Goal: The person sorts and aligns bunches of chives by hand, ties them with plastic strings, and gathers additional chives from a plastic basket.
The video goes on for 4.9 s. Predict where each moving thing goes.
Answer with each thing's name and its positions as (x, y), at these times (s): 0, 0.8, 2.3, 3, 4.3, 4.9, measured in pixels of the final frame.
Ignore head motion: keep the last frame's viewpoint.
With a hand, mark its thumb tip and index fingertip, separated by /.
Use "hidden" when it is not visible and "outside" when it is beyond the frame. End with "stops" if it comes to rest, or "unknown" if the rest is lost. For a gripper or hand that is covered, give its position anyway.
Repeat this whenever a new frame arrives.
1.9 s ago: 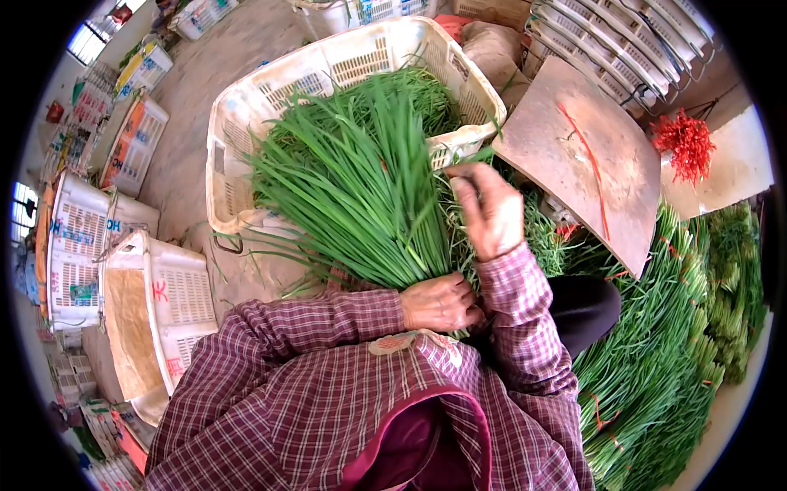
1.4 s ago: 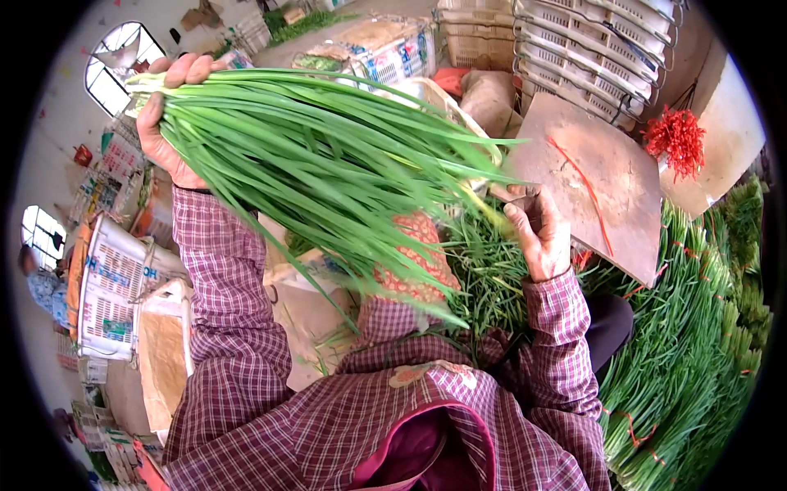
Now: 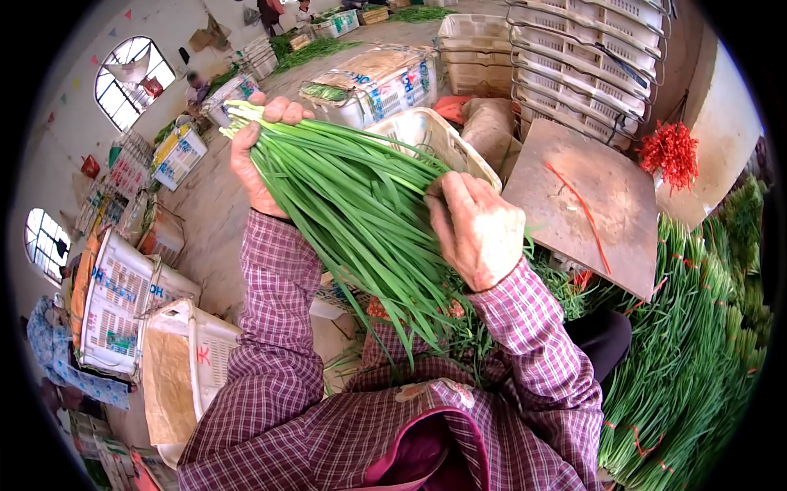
bunch of green chives: (344, 203) (377, 239) (372, 294) (367, 301) (381, 289) (382, 287)
left hand: (251, 132)/(258, 99) (316, 156)/(326, 129) (318, 230)/(329, 202) (309, 236)/(322, 210) (358, 238)/(396, 194) (359, 227)/(389, 192)
right hand: (435, 200)/(445, 195) (516, 221)/(525, 206) (380, 232)/(396, 215) (546, 102)/(546, 109) (482, 165)/(491, 159) (397, 230)/(406, 222)

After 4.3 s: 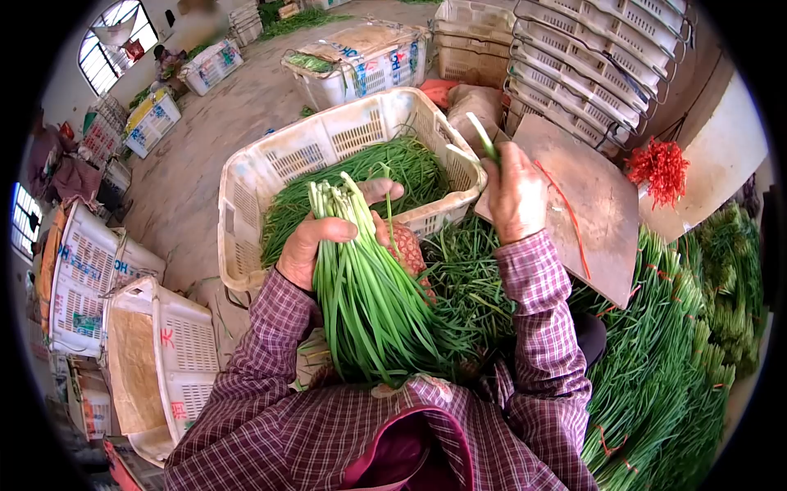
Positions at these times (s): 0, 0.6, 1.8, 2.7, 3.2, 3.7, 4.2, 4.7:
bunch of green chives: (366, 288) (366, 283) (318, 192) (324, 211) (332, 187) (314, 161) (238, 109) (374, 252)
left hand: (345, 231)/(388, 181) (346, 217)/(379, 177) (171, 132)/(183, 96) (201, 139)/(218, 98) (251, 86)/(285, 47) (289, 54)/(322, 18) (378, 132)/(395, 95) (451, 346)/(452, 338)
right hand: (484, 158)/(494, 154) (386, 220)/(396, 213) (480, 234)/(477, 229) (401, 193)/(410, 186) (505, 147)/(510, 136) (602, 133)/(603, 116) (501, 220)/(509, 183) (499, 294)/(499, 278)

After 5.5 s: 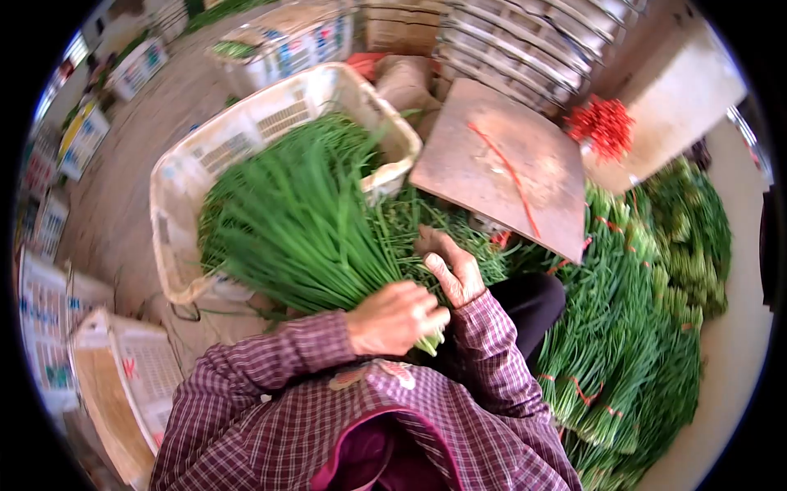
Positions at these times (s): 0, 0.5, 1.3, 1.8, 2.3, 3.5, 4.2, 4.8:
bunch of green chives: (320, 239) (512, 124) (406, 12) (552, 25) (694, 126) (516, 155) (508, 160) (508, 160)
red plastic string: (510, 172) (510, 172) (453, 173) (518, 165) (510, 203) stops
left hand: (421, 326)/(428, 316) (633, 102)/(642, 40) outside unknown
right hand: (423, 265)/(426, 231) (409, 210)/(512, 64) (464, 207)/(466, 209) (506, 165)/(511, 166) (659, 103)/(730, 114) (523, 191)/(529, 144) (232, 241)/(214, 205) (246, 267)/(217, 240)

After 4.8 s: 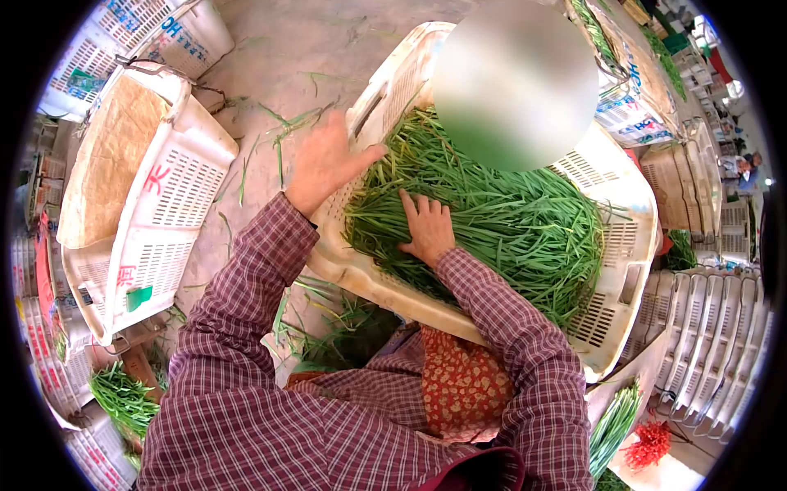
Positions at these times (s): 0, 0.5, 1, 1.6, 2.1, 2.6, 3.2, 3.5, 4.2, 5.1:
bunch of green chives: (424, 227) (475, 196) (508, 205) (565, 258) (660, 316) (655, 467) outside outside (576, 486) (562, 456)
left hand: (378, 150)/(342, 125) (391, 148)/(356, 97) (534, 233)/(515, 219) (560, 276)/(568, 226) (573, 346)/(581, 270) (702, 443)/(731, 297) outside outside/(544, 481) outside/(522, 482) (489, 485)/(525, 444)
right hand: (402, 249)/(408, 191) (468, 218)/(498, 177) (487, 236)/(520, 192) (563, 281)/(599, 196) (708, 336)/(731, 313) unknown

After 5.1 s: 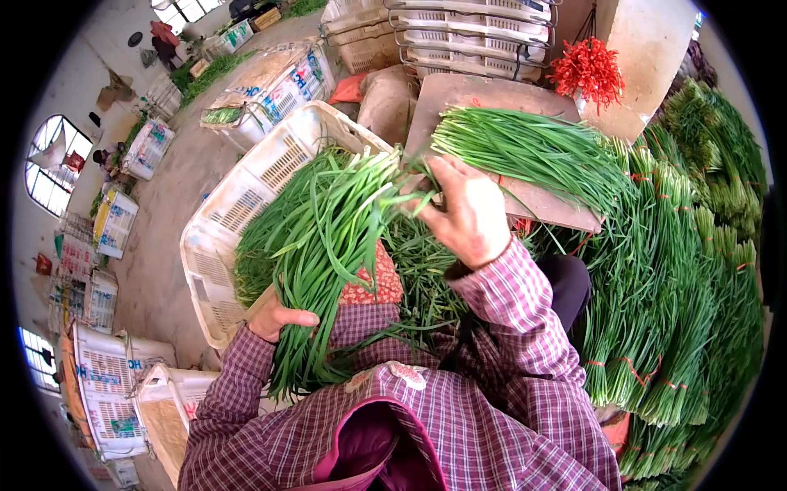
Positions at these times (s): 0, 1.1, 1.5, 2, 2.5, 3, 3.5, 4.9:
bunch of green chives: (326, 245) (323, 263) (330, 255) (328, 236) (324, 230) (304, 226) (306, 233) (317, 260)
left hand: (312, 321)/(320, 278) (316, 311)/(311, 259) (319, 311)/(313, 252) (301, 292)/(294, 247) (294, 279)/(283, 236) (276, 272)/(261, 229) (278, 270)/(262, 229) (272, 269)/(303, 224)
right hand: (407, 201)/(423, 166) (391, 231)/(365, 206) (395, 198)/(390, 179) (565, 123)/(550, 125) (430, 194)/(450, 183) (495, 167)/(512, 168) (473, 169)/(477, 169) (390, 211)/(402, 186)

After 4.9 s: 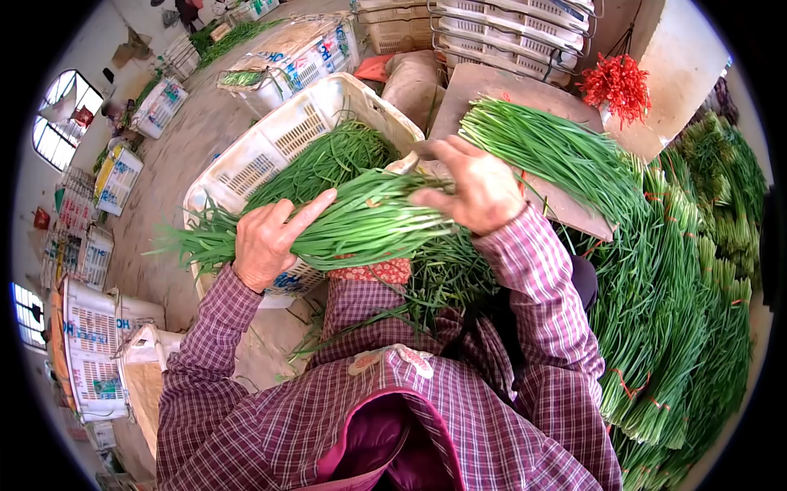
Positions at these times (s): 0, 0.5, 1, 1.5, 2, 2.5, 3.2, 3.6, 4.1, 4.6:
bunch of green chives: (338, 227) (348, 226) (304, 217) (308, 229) (329, 226) (330, 222) (335, 264) (334, 267) (356, 265) (362, 269)
left hand: (287, 233)/(331, 188) (295, 230)/(332, 181) (266, 230)/(286, 180) (284, 224)/(321, 180) (296, 223)/(336, 174) (289, 222)/(329, 173) (316, 259)/(345, 222) (319, 264)/(337, 219) (326, 274)/(350, 233) (335, 278)/(361, 239)
right hand: (424, 186)/(437, 163) (420, 165)/(421, 166) (542, 194)/(541, 191) (375, 215)/(372, 202) (386, 181)/(385, 184) (552, 146)/(516, 145) (368, 242)/(373, 233) (362, 222)/(358, 227) (435, 252)/(448, 251) (416, 263)/(415, 268)

